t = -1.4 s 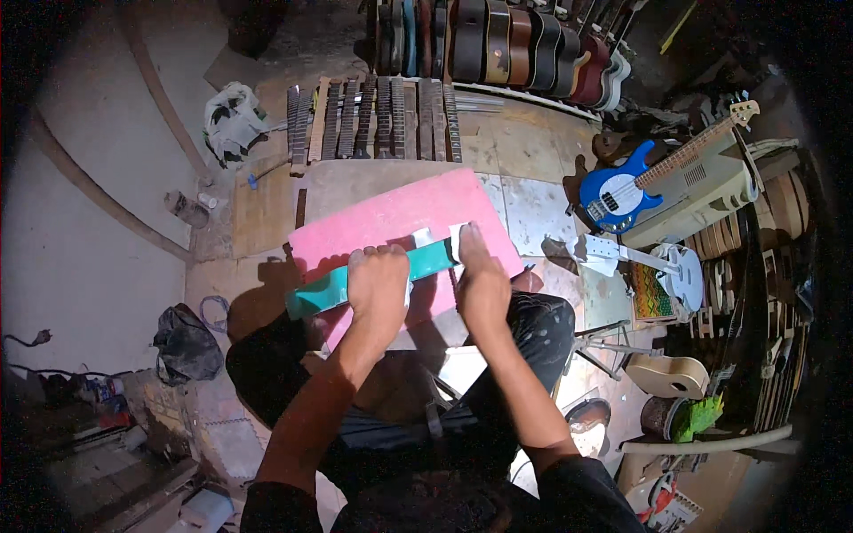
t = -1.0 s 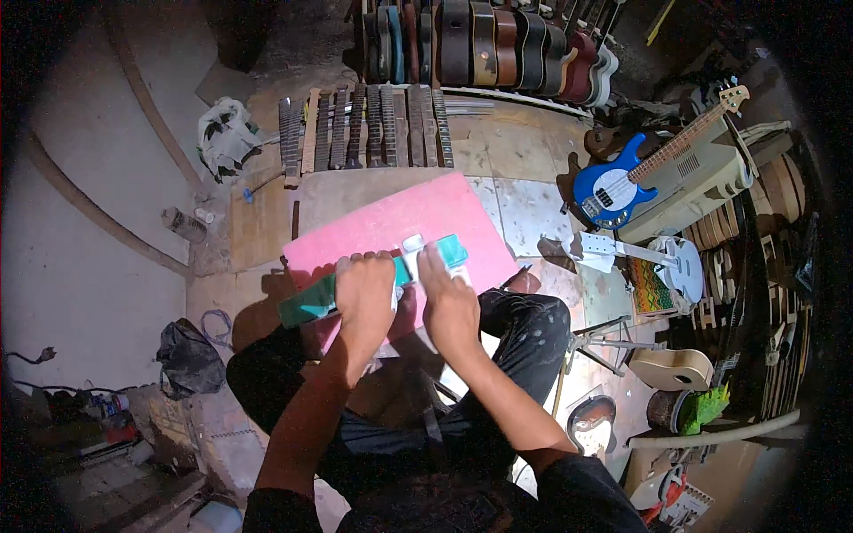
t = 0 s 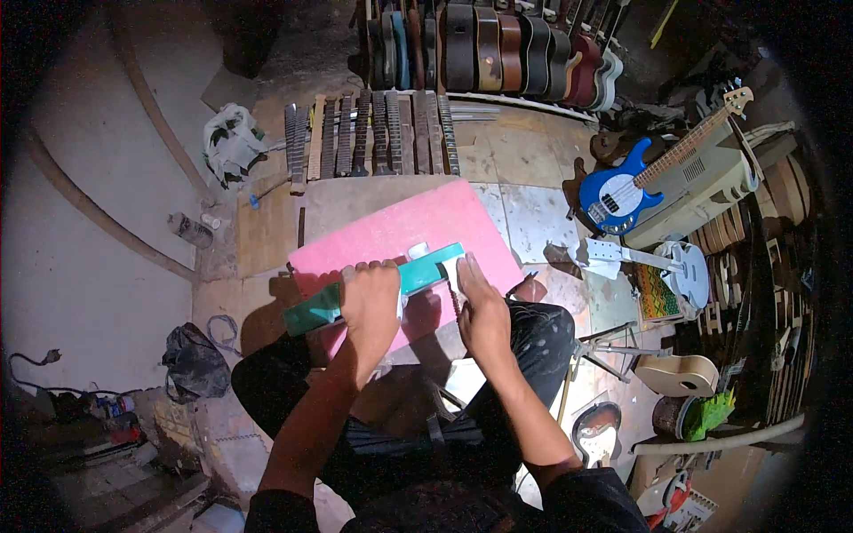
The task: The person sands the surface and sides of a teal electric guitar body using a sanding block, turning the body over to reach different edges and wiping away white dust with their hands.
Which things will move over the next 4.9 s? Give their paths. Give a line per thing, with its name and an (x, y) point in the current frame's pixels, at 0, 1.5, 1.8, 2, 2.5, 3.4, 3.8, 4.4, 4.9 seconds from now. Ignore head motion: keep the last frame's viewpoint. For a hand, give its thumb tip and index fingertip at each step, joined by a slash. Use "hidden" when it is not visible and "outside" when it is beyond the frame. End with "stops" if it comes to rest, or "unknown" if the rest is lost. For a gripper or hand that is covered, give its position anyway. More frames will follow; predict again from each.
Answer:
teal electric guitar body: (376, 288) (375, 285) (376, 286) (377, 286) (379, 286) (374, 282) (371, 280) (383, 280) (394, 291)
white sanding block: (453, 274) (414, 273) (418, 273) (414, 284) (444, 257) (494, 250) (481, 259) (502, 253) (509, 273)
left hand: (393, 293)/(381, 279) (385, 284)/(380, 275) (388, 285)/(382, 274) (388, 287)/(383, 277) (389, 289)/(383, 276) (386, 289)/(378, 265) (369, 300)/(353, 264) (393, 294)/(368, 267) (405, 305)/(380, 280)
right hand: (475, 296)/(463, 253) (444, 290)/(427, 254) (443, 296)/(425, 262) (441, 300)/(423, 267) (458, 286)/(439, 251) (490, 281)/(487, 250) (481, 283)/(479, 258) (495, 266)/(497, 253) (502, 268)/(501, 264)

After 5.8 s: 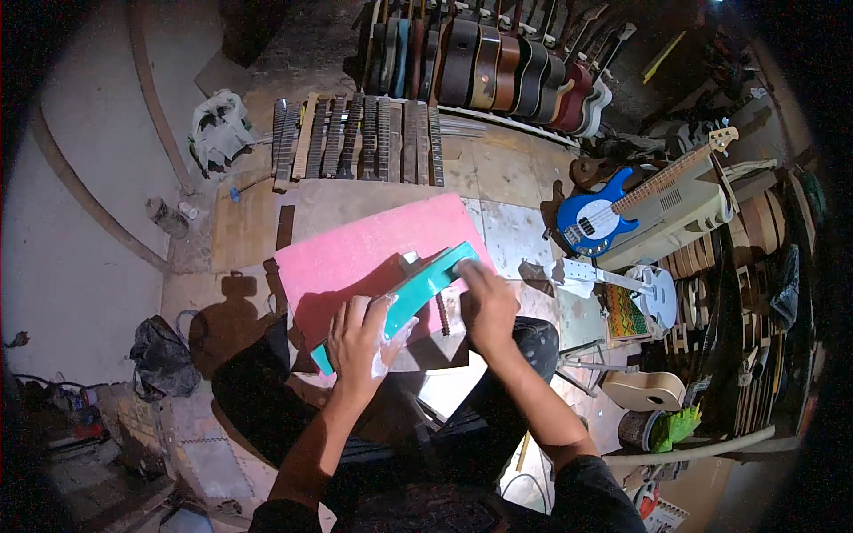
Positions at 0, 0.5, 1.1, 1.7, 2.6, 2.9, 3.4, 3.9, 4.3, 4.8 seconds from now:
white sanding block: (464, 270) (474, 262) (472, 262) (450, 274) (440, 283) (439, 282) (448, 276) (467, 264) (429, 291) (451, 270)
right hand: (468, 296)/(457, 269) (473, 290)/(467, 264) (468, 289)/(465, 262) (455, 297)/(447, 270) (450, 302)/(442, 275) (451, 302)/(442, 276) (457, 297)/(454, 269) (462, 293)/(458, 264) (444, 306)/(435, 282) (457, 292)/(452, 262)

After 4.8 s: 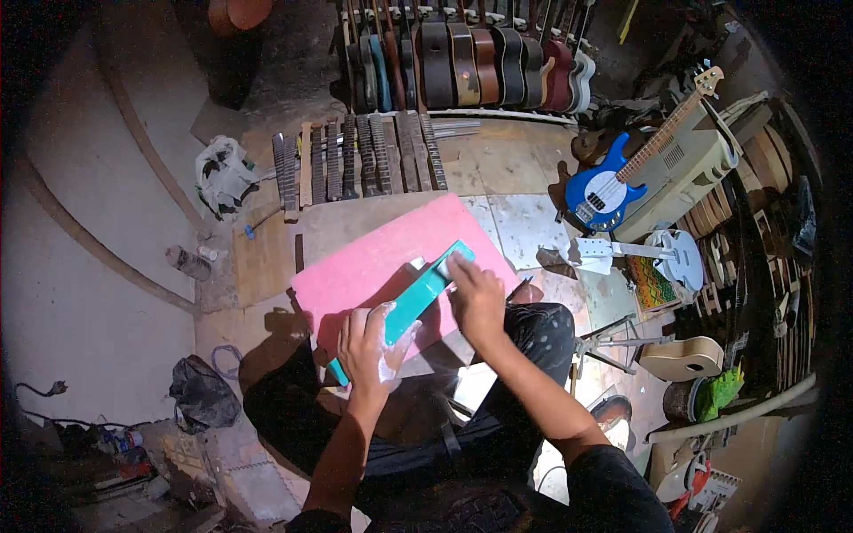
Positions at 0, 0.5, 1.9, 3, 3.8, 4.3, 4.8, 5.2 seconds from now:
teal electric guitar body: (403, 312) (407, 313) (409, 320) (422, 329) (426, 331) stops
white sanding block: (450, 268) (474, 246) (451, 295) (466, 319) (508, 298) (495, 312) (524, 304) (496, 322)
left hand: (413, 327)/(388, 308) (413, 328)/(389, 311) (438, 358)/(424, 340) (450, 393)/(456, 368) (453, 402)/(462, 377) (455, 405)/(463, 381) (452, 406)/(463, 381) (454, 413)/(467, 387)
right hand: (461, 289)/(450, 260) (483, 272)/(466, 241) (471, 313)/(454, 288) (492, 333)/(474, 313) (511, 319)/(496, 301) (510, 332)/(498, 314) (538, 318)/(527, 294) (517, 338)/(501, 320)

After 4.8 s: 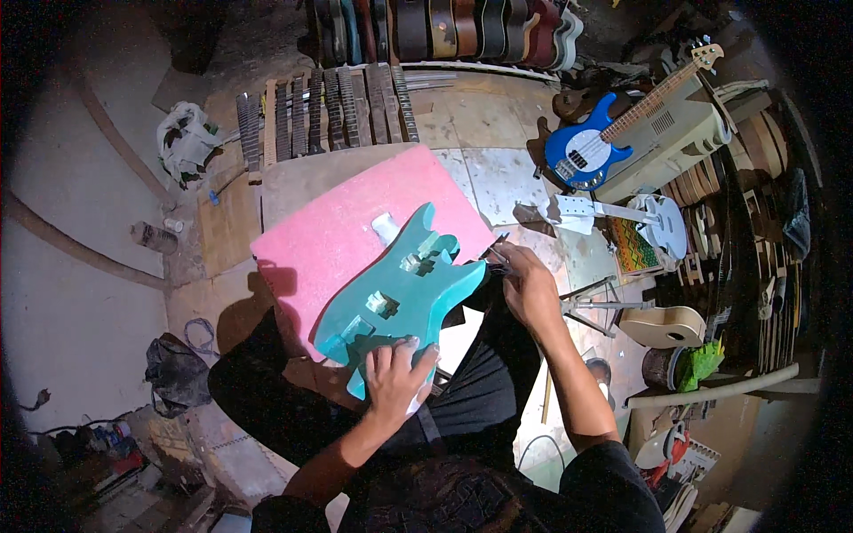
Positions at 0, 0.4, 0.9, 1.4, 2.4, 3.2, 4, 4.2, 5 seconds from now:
white sanding block: (500, 264) (470, 284) (462, 295) (466, 280) (456, 270) (455, 264) (448, 271) (424, 308) (436, 270)
left hand: (425, 375)/(435, 349) (427, 382)/(440, 355) (425, 383)/(439, 355) (421, 380)/(433, 351) (416, 359)/(418, 339) (412, 352)/(413, 334) (412, 372)/(423, 343) (413, 375)/(424, 344) (407, 351)/(410, 331)
right hand: (515, 280)/(503, 254) (493, 301)/(475, 281) (484, 309)/(466, 289) (484, 308)/(468, 275) (473, 298)/(458, 261) (470, 295)/(462, 255) (472, 293)/(451, 269) (450, 326)/(418, 307) (464, 297)/(445, 261)

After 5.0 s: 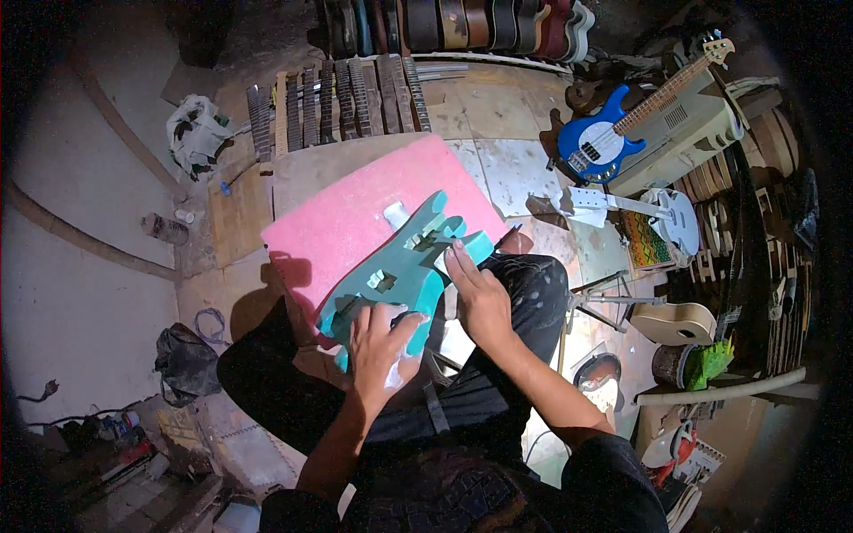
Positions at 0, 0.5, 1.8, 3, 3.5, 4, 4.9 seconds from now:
teal electric guitar body: (400, 278) (400, 278) (398, 267) (368, 239) (367, 227) (343, 222) (346, 245)
white sanding block: (449, 259) (459, 241) (465, 227) (435, 234) (383, 272) (390, 297) (458, 239)
left hand: (418, 340)/(422, 320) (419, 347)/(424, 325) (396, 322)/(401, 301) (354, 266)/(332, 238) (342, 243)/(318, 222) (313, 205)/(284, 193) (315, 262)/(283, 241)
right hand: (477, 287)/(459, 250) (489, 266)/(469, 244) (474, 265)/(459, 230) (453, 242)/(448, 183) (398, 282)/(365, 243) (392, 305)/(380, 288) (458, 251)/(447, 221)

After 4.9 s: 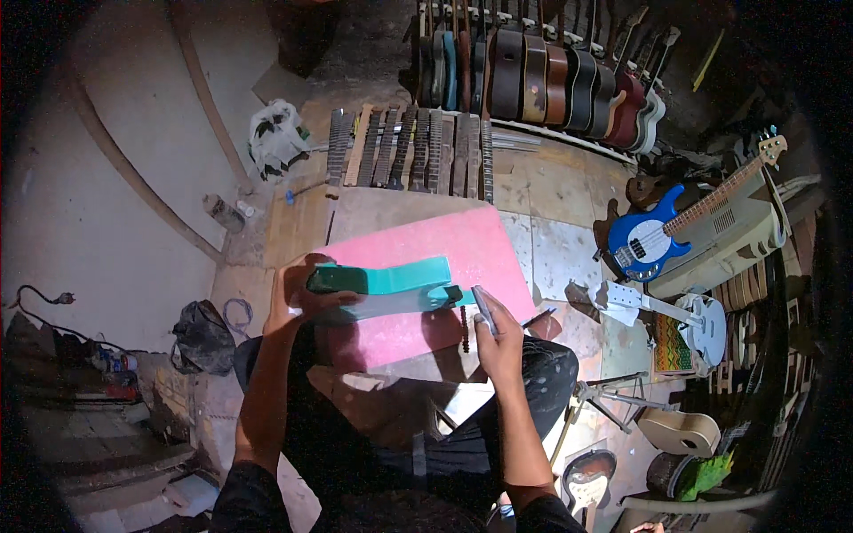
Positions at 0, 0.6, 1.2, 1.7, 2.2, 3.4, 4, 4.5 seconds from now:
white sanding block: (484, 310) (448, 271) (442, 288) (445, 280) (460, 338) (439, 309) (441, 297) (446, 277)
left hand: (352, 296)/(330, 268) (375, 307)/(352, 271) (364, 301)/(351, 278) (362, 308)/(348, 279) (359, 305)/(348, 273) (372, 306)/(347, 268) (368, 304)/(341, 268) (368, 303)/(351, 267)
right hand: (481, 321)/(478, 291) (455, 304)/(447, 266) (460, 319)/(448, 279) (459, 318)/(450, 277) (465, 354)/(471, 305) (431, 323)/(434, 293) (438, 318)/(435, 293) (453, 311)/(443, 271)

